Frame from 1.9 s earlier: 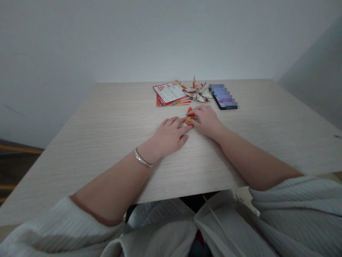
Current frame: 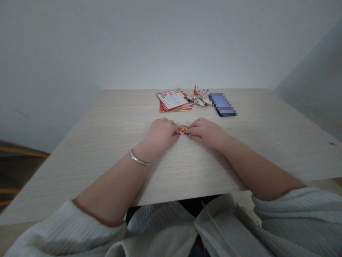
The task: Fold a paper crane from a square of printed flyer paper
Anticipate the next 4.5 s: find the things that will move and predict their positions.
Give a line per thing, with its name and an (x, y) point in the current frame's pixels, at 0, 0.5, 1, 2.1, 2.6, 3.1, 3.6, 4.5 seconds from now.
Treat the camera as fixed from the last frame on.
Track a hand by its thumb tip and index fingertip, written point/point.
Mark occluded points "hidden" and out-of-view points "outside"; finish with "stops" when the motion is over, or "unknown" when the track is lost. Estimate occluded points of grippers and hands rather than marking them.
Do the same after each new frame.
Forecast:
left hand: (178, 133)/(179, 135) (181, 133)/(181, 133) (181, 131)/(180, 125) (182, 132)/(181, 134) (179, 131)/(179, 133) (178, 131)/(178, 131) (179, 133)/(181, 130) (180, 130)/(179, 132)
right hand: (190, 136)/(184, 135) (188, 135)/(188, 136) (189, 128)/(185, 129) (190, 133)/(187, 132) (198, 133)/(196, 133) (197, 132)/(193, 130) (194, 131)/(190, 132) (193, 131)/(191, 131)

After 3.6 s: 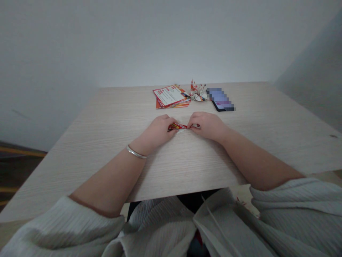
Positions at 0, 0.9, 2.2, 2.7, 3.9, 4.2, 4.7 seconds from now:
left hand: (176, 130)/(177, 126) (176, 127)/(176, 129) (181, 129)/(180, 125) (177, 128)/(178, 128) (176, 132)/(175, 136) (181, 133)/(184, 128) (177, 132)/(178, 129)
right hand: (191, 127)/(187, 129) (189, 128)/(188, 128) (188, 124)/(189, 124) (189, 128)/(185, 128) (201, 122)/(197, 124) (190, 127)/(186, 127) (190, 126)/(186, 126)

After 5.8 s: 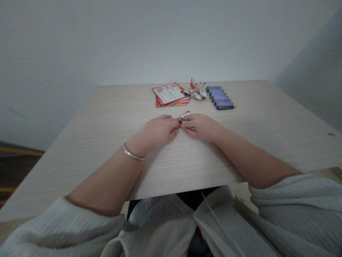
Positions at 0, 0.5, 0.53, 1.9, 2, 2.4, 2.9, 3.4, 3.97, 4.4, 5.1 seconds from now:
folded printed flyer paper: (181, 120) (183, 121) (183, 121) (182, 125) (182, 126) (182, 127) (183, 123) (181, 123) (189, 124) (188, 123) (181, 124)
left hand: (176, 130)/(179, 130) (176, 131)/(179, 133) (176, 131)/(179, 133) (176, 126)/(181, 121) (176, 127)/(183, 121) (177, 126)/(178, 128) (186, 130)/(184, 117) (176, 125)/(179, 124) (182, 133)/(188, 131) (182, 134)/(189, 133) (179, 128)/(177, 120)
right hand: (186, 130)/(179, 129) (186, 125)/(185, 117) (186, 124)/(185, 116) (186, 127)/(182, 120) (186, 128)/(182, 122) (186, 127)/(185, 126) (186, 120)/(188, 119) (185, 126)/(183, 122) (195, 117)/(190, 120) (191, 123)/(188, 115) (182, 127)/(180, 118)

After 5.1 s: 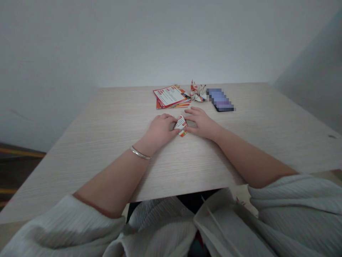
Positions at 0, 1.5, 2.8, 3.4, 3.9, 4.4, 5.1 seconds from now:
left hand: (179, 130)/(177, 122) (173, 131)/(181, 128) (178, 125)/(177, 129) (177, 129)/(179, 126) (181, 132)/(181, 129) (181, 129)/(177, 128) (176, 124)/(180, 120)
right hand: (183, 129)/(180, 120) (189, 127)/(180, 127) (191, 125)/(187, 125) (190, 126)/(181, 120) (188, 127)/(183, 124) (189, 123)/(186, 124) (188, 120)/(183, 117)

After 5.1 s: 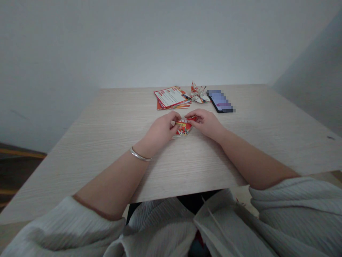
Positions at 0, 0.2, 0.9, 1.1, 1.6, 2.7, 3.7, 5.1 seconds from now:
left hand: (177, 125)/(181, 121) (177, 128)/(180, 124) (180, 130)/(180, 123) (179, 130)/(179, 127) (178, 128)/(178, 129) (180, 132)/(180, 124) (180, 133)/(180, 126) (177, 130)/(174, 132)
right hand: (189, 121)/(184, 119) (187, 124)/(184, 115) (185, 131)/(181, 119) (185, 130)/(182, 119) (185, 126)/(185, 126) (186, 129)/(182, 121) (187, 127)/(185, 117) (184, 128)/(184, 129)

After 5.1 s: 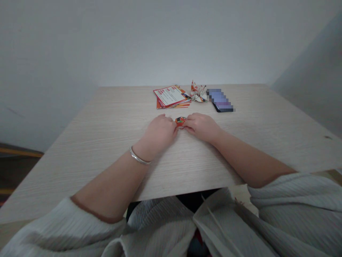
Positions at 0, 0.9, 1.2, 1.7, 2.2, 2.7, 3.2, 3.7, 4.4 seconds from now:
left hand: (177, 128)/(174, 131) (178, 128)/(177, 130) (178, 127)/(176, 130) (177, 127)/(174, 130) (177, 126)/(174, 128) (178, 126)/(173, 129) (178, 125)/(177, 125) (180, 130)/(181, 127) (180, 132)/(182, 128)

